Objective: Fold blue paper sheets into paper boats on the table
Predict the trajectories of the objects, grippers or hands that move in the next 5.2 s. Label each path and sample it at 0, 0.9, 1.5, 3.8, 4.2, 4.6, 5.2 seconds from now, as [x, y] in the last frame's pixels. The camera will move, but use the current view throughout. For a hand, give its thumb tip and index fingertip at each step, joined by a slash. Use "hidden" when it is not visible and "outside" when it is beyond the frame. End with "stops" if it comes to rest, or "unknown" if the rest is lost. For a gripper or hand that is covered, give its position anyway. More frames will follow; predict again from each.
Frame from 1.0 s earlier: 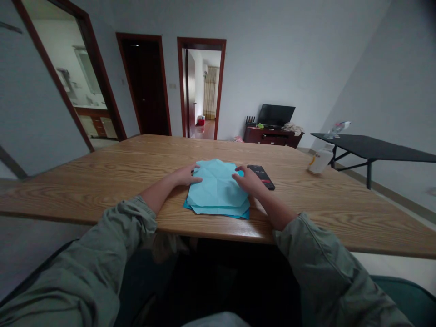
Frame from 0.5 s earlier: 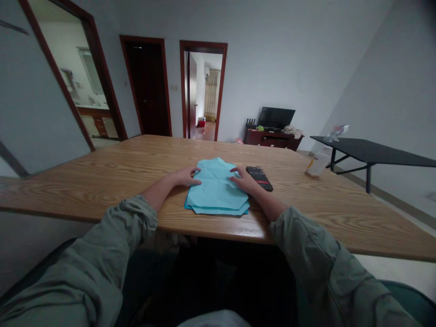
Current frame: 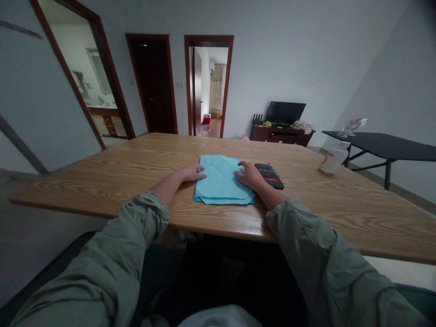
light blue creased paper sheet: [222, 176] [220, 176] [223, 174] [216, 169] [219, 176] stops
left hand: [206, 177]/[204, 170] [201, 176]/[203, 171] [202, 180]/[208, 172] [208, 167]/[207, 161] [214, 175]/[216, 168] [222, 184]/[219, 177] [219, 182]/[213, 172]
right hand: [237, 172]/[237, 165] [237, 179]/[238, 170] [244, 170]/[243, 166] [229, 180]/[228, 173] [227, 184]/[230, 179] [224, 176]/[220, 176] [223, 176]/[229, 168]

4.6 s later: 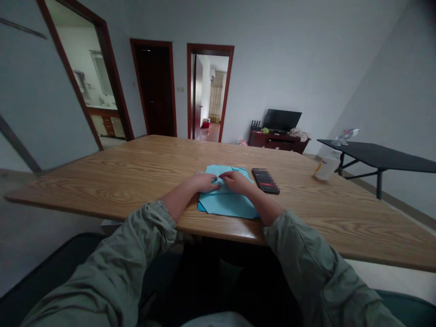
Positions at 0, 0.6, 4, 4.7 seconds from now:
light blue creased paper sheet: [218, 181] [219, 181] [222, 177] [232, 173]
left hand: [220, 187]/[218, 180] [217, 185]/[213, 176] [219, 183]/[219, 181] [223, 189]/[226, 187]
right hand: [223, 179]/[219, 180] [222, 179]/[228, 172] [216, 178]/[208, 169] [233, 178]/[233, 171]

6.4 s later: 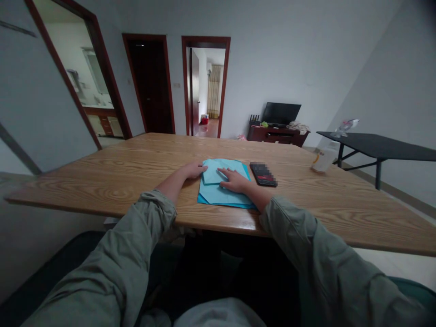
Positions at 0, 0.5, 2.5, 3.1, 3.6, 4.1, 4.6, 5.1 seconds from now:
right hand: [220, 184]/[218, 169] [227, 168]/[224, 165] [233, 179]/[227, 173] [225, 185]/[221, 175] [223, 188]/[222, 176] [226, 180]/[226, 178] [228, 180]/[229, 179] [231, 176]/[230, 172]

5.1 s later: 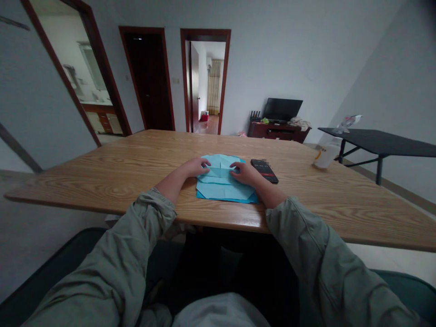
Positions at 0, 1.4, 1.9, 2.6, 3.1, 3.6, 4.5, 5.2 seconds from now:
light blue creased paper sheet: [220, 172] [221, 171] [221, 168] [220, 169] [220, 169] [220, 169] [220, 169] [221, 153]
left hand: [209, 171]/[210, 166] [209, 176]/[208, 169] [204, 173]/[208, 170] [205, 174]/[209, 170] [204, 175]/[207, 170] [206, 171]/[207, 166] [208, 174]/[206, 171] [228, 159]/[227, 158]
right hand: [231, 173]/[230, 168] [232, 177]/[237, 169] [237, 172]/[237, 164] [235, 174]/[232, 169] [238, 175]/[233, 172] [236, 174]/[234, 169] [232, 174]/[235, 170] [224, 163]/[225, 163]

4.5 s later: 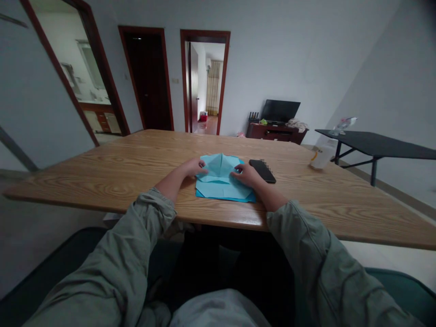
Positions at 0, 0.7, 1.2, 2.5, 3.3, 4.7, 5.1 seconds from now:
light blue creased paper sheet: [220, 169] [221, 153] [219, 159] [221, 168] stops
left hand: [208, 174]/[205, 171] [227, 159]/[226, 158] [215, 161]/[215, 158] [205, 177]/[205, 171] [204, 171]/[201, 172] [204, 174]/[202, 170] [204, 173]/[204, 167]
right hand: [231, 174]/[234, 171] [224, 163]/[225, 163] [237, 158]/[238, 150] [236, 170]/[237, 172] [233, 172]/[231, 167] [235, 174]/[237, 171] [235, 173]/[236, 171]

